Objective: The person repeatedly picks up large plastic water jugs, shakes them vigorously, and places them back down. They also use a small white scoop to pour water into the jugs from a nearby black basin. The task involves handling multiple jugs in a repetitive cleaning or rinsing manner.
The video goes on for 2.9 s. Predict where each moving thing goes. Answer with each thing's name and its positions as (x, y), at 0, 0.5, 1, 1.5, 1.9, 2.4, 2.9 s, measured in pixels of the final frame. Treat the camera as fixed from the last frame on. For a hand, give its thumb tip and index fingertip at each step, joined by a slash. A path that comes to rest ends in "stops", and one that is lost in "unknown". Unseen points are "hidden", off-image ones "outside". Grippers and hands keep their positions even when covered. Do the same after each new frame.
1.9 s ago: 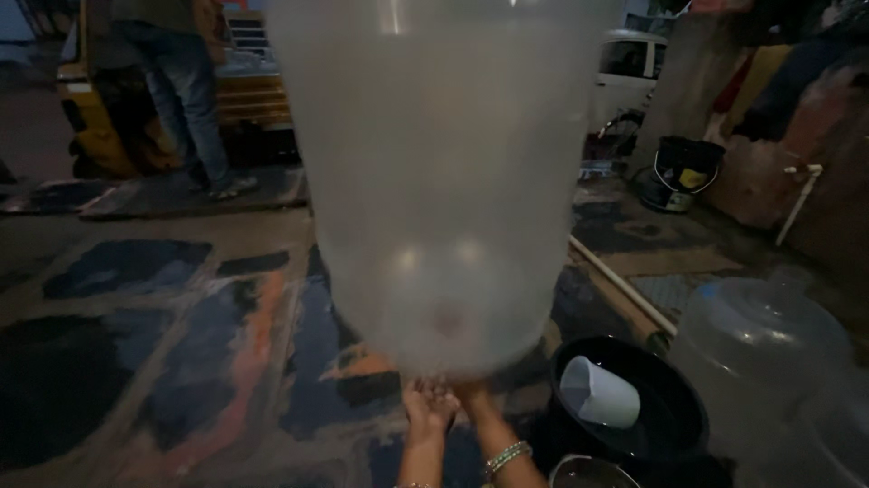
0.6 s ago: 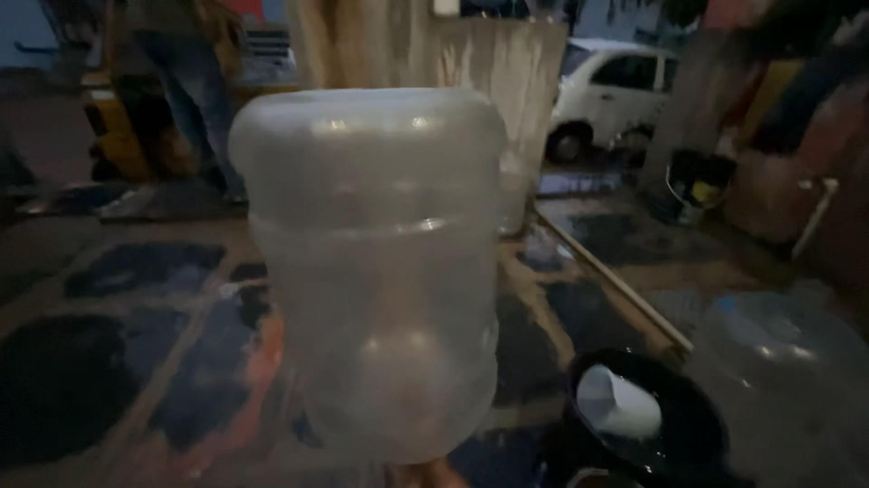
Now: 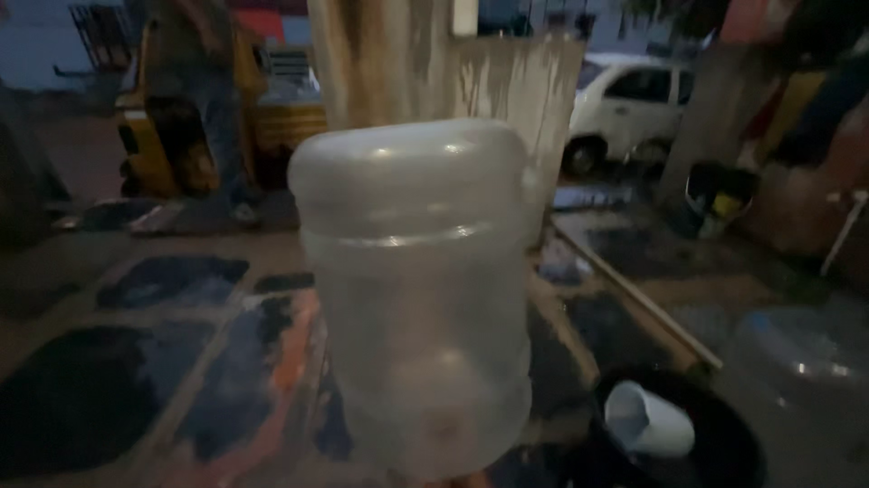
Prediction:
large translucent plastic water jug: (418, 291) (436, 207) (470, 203) (388, 154) (406, 208) (415, 245) (387, 240)
left hand: (417, 415)/(440, 402) (404, 419)/(428, 405) (411, 422)/(434, 408) (408, 435)/(428, 416) (335, 391)/(355, 370) (353, 364)/(372, 328) (319, 338)/(311, 312)
right hand: (410, 423)/(413, 401) (411, 392)/(417, 369) (422, 381)/(431, 358) (421, 327)/(429, 308) (445, 389)/(454, 374) (484, 403)/(494, 395) (460, 410)/(465, 379)

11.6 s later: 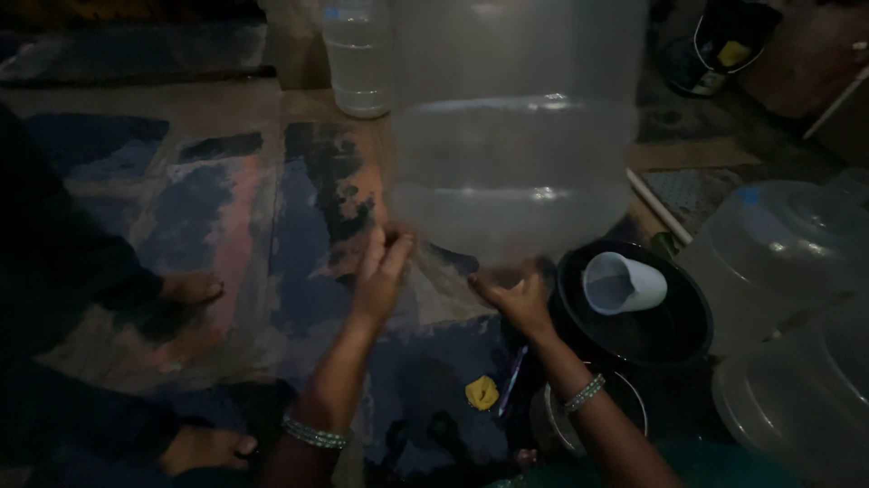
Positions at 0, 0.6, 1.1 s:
large translucent plastic water jug: (513, 122) (448, 131) (458, 211)
left hand: (402, 243)/(407, 237) (403, 252)/(410, 261) (460, 285)/(472, 242)
right hand: (501, 274)/(497, 262) (470, 284)/(472, 271) (475, 256)/(452, 258)

